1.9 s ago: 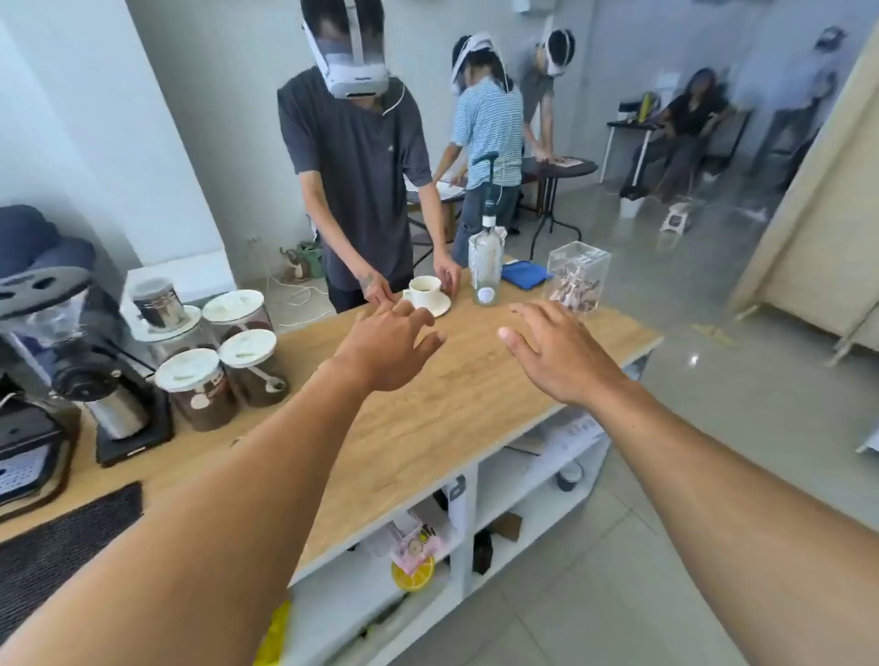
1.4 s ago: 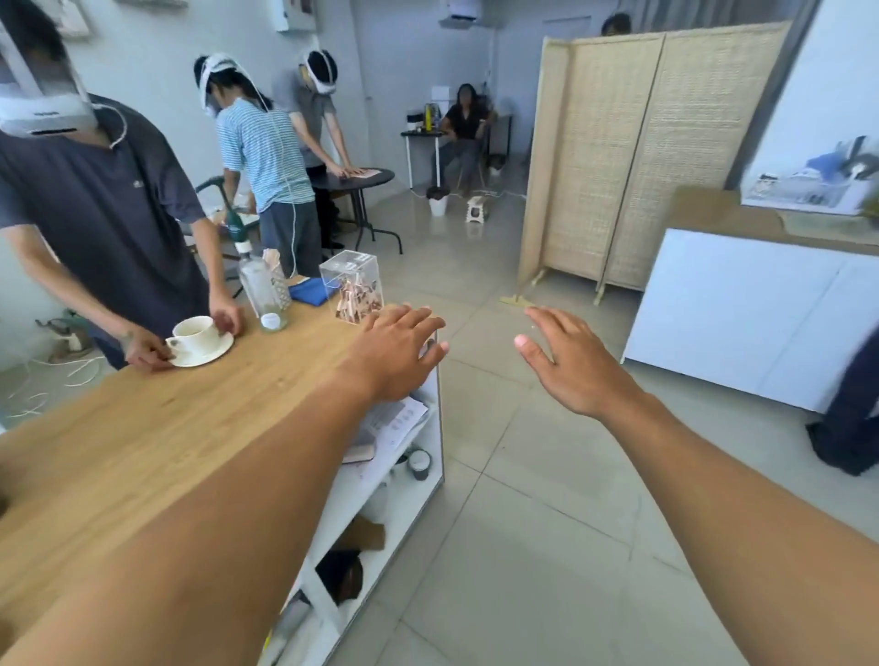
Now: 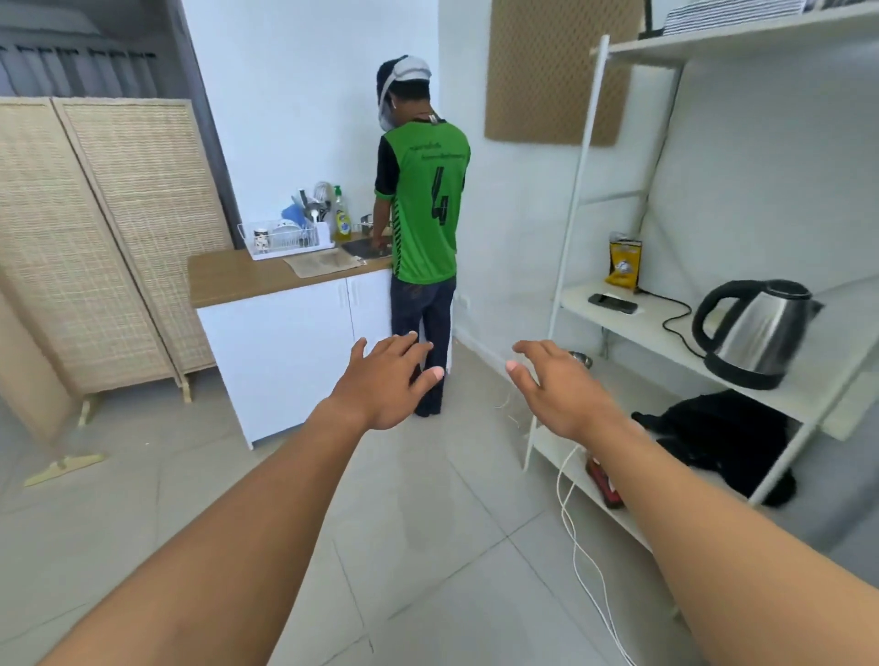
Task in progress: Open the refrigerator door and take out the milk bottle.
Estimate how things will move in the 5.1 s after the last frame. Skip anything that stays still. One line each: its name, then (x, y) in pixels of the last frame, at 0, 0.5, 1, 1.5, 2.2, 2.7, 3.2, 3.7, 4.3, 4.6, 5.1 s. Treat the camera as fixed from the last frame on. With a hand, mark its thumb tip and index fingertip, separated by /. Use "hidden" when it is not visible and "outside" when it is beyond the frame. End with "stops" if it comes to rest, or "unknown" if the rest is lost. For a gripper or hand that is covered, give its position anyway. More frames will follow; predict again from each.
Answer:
left hand: (436, 366)/(428, 342) (674, 346)/(663, 325) outside outside outside outside outside outside outside outside outside
right hand: (512, 361)/(516, 346) (773, 345)/(771, 372) outside outside outside outside outside outside outside outside unknown

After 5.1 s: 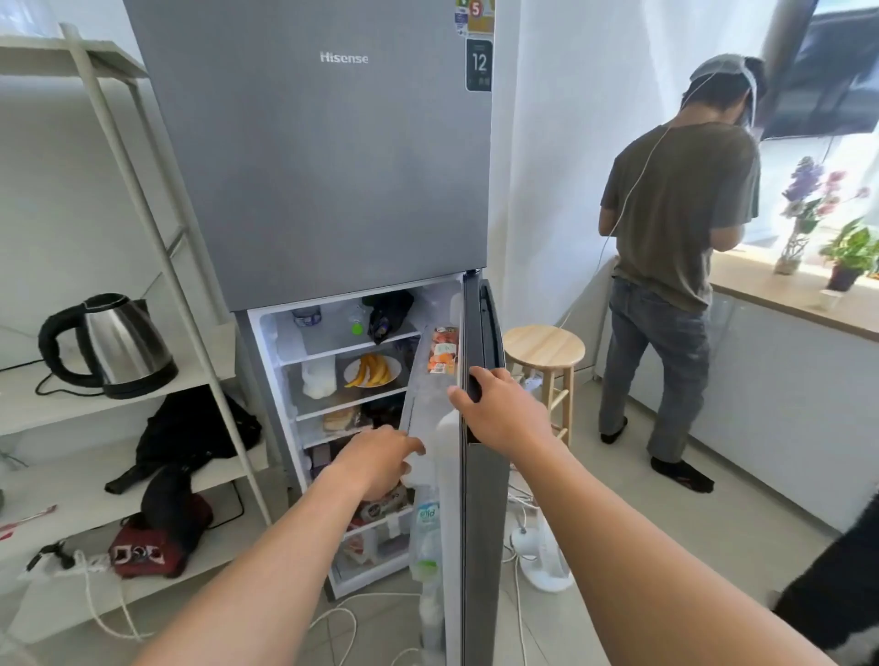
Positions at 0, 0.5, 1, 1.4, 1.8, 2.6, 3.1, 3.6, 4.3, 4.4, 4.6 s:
gray lower refrigerator door: (474, 488) (514, 492) (540, 474) (537, 474) (555, 452) stops
white plastic milk bottle: hidden hidden hidden hidden hidden (471, 510) (471, 510) (491, 512) (470, 486) (466, 481) (453, 476)
small white bottle cap: hidden hidden hidden hidden hidden hidden hidden hidden (478, 523) (475, 515) (455, 509)
left hand: (406, 457)/(426, 441) (493, 462)/(509, 457) (563, 481)/(573, 442) (551, 491)/(565, 435) (459, 516)/(460, 487) (468, 564)/(466, 554) (518, 569)/(504, 558) (539, 569)/(536, 586) (493, 537)/(496, 554) (492, 533)/(494, 548) (475, 528)/(476, 540)
right hand: (458, 383)/(473, 365) (597, 405)/(589, 394) (625, 419)/(656, 371) (618, 416)/(639, 385) (511, 460)/(528, 483) (494, 526)/(489, 490) (505, 525)/(499, 486) (515, 523)/(503, 481) (506, 525)/(502, 486) stops

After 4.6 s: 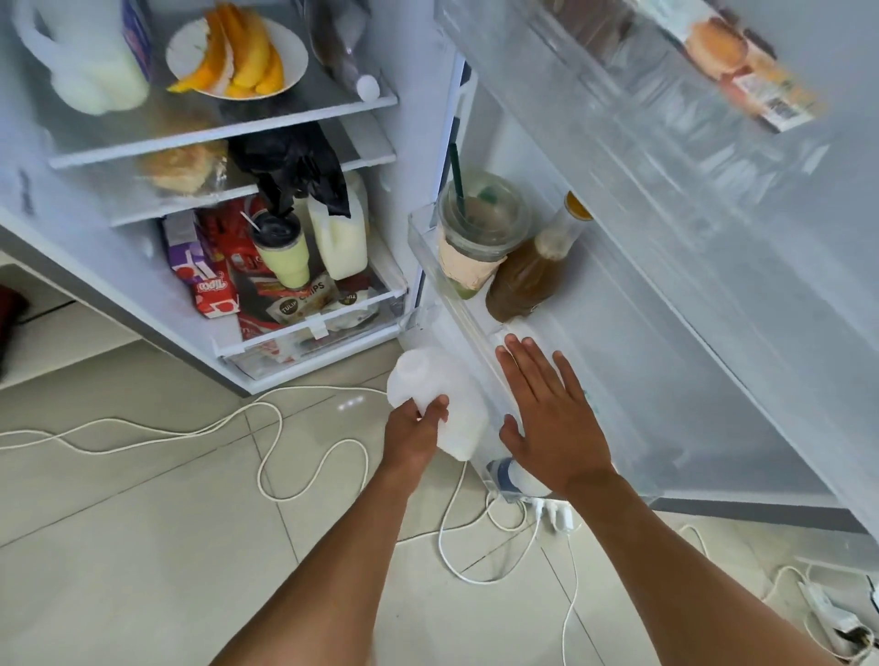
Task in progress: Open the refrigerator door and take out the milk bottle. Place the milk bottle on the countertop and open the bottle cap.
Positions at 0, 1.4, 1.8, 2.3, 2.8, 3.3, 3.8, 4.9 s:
gray lower refrigerator door: (632, 330) outside outside hidden hidden hidden hidden hidden

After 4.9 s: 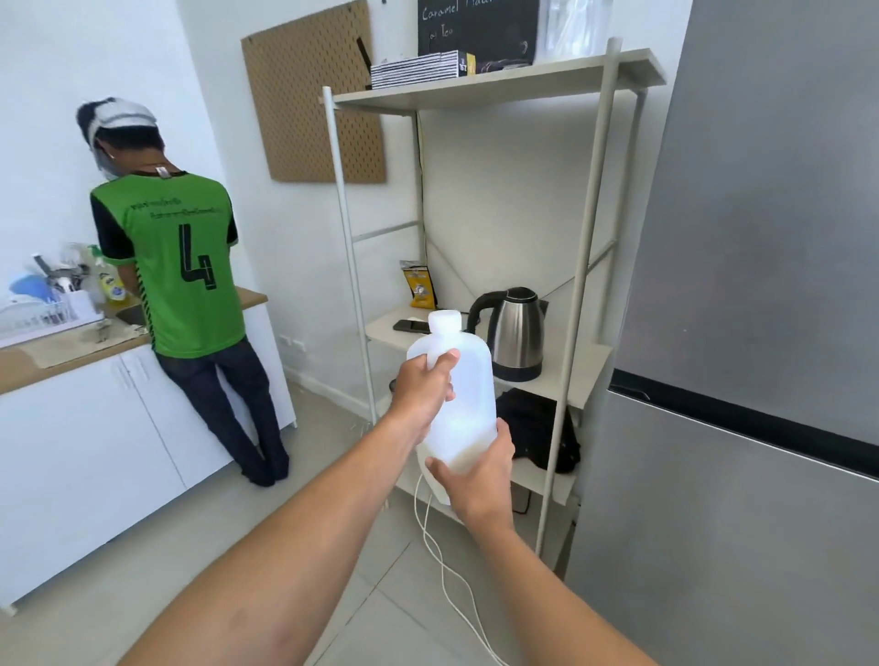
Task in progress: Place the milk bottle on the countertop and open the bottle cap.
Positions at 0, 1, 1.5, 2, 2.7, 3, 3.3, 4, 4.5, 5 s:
white plastic milk bottle: (453, 405) outside hidden hidden hidden hidden hidden hidden hidden hidden
small white bottle cap: (445, 321) outside hidden hidden hidden hidden hidden hidden hidden hidden
left hand: (451, 353)/(449, 378) outside unknown
right hand: (427, 461)/(485, 421) outside unknown

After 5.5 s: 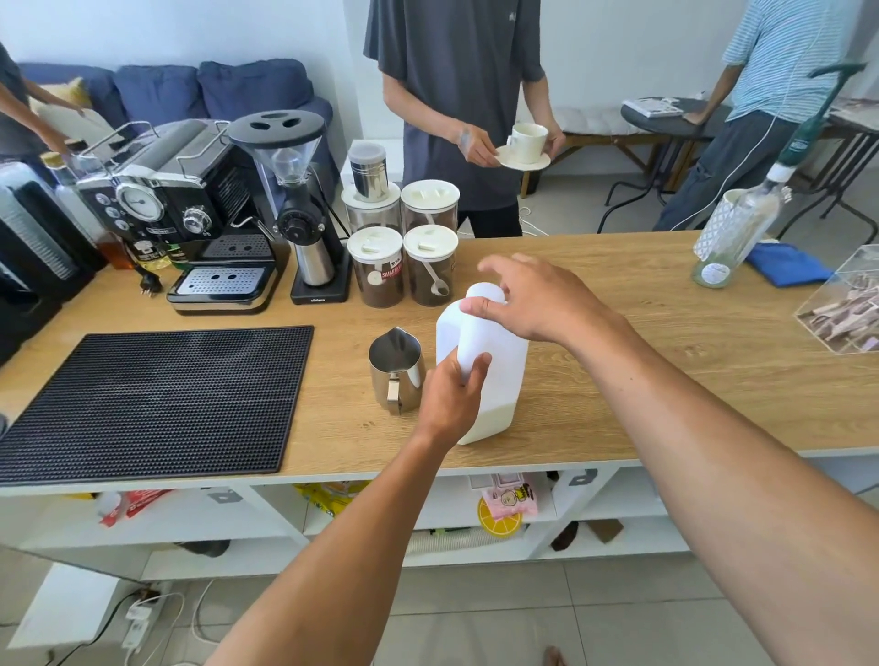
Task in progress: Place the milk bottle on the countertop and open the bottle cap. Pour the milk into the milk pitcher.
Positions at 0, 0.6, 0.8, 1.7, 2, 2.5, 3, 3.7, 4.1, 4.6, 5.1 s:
white plastic milk bottle: (483, 365) (483, 366) (482, 368) (483, 367) (482, 366) (477, 364) (442, 416) (478, 461) (482, 438) (485, 428) (486, 424)
small white bottle cap: (483, 294) (549, 299) (561, 390) (529, 428) (527, 428) (524, 426) hidden hidden hidden hidden hidden
stainless steel milk pitcher: (397, 369) (397, 369) (397, 369) (397, 369) (397, 369) (398, 369) (386, 400) stops
left hand: (486, 350)/(480, 378) (484, 351)/(479, 374) (485, 352)/(479, 374) (484, 360)/(473, 368) (428, 409)/(411, 410) (389, 391)/(405, 412) (357, 414)/(365, 442) (355, 418)/(351, 450) stops
right hand: (466, 298)/(478, 266) (530, 302)/(550, 275) (548, 385)/(571, 368) (538, 425)/(546, 409) (500, 393)/(495, 388) (465, 364)/(454, 384) (447, 358)/(442, 389) (430, 400)/(444, 429) (419, 385)/(448, 411) (413, 378)/(448, 399) (408, 375)/(446, 396)

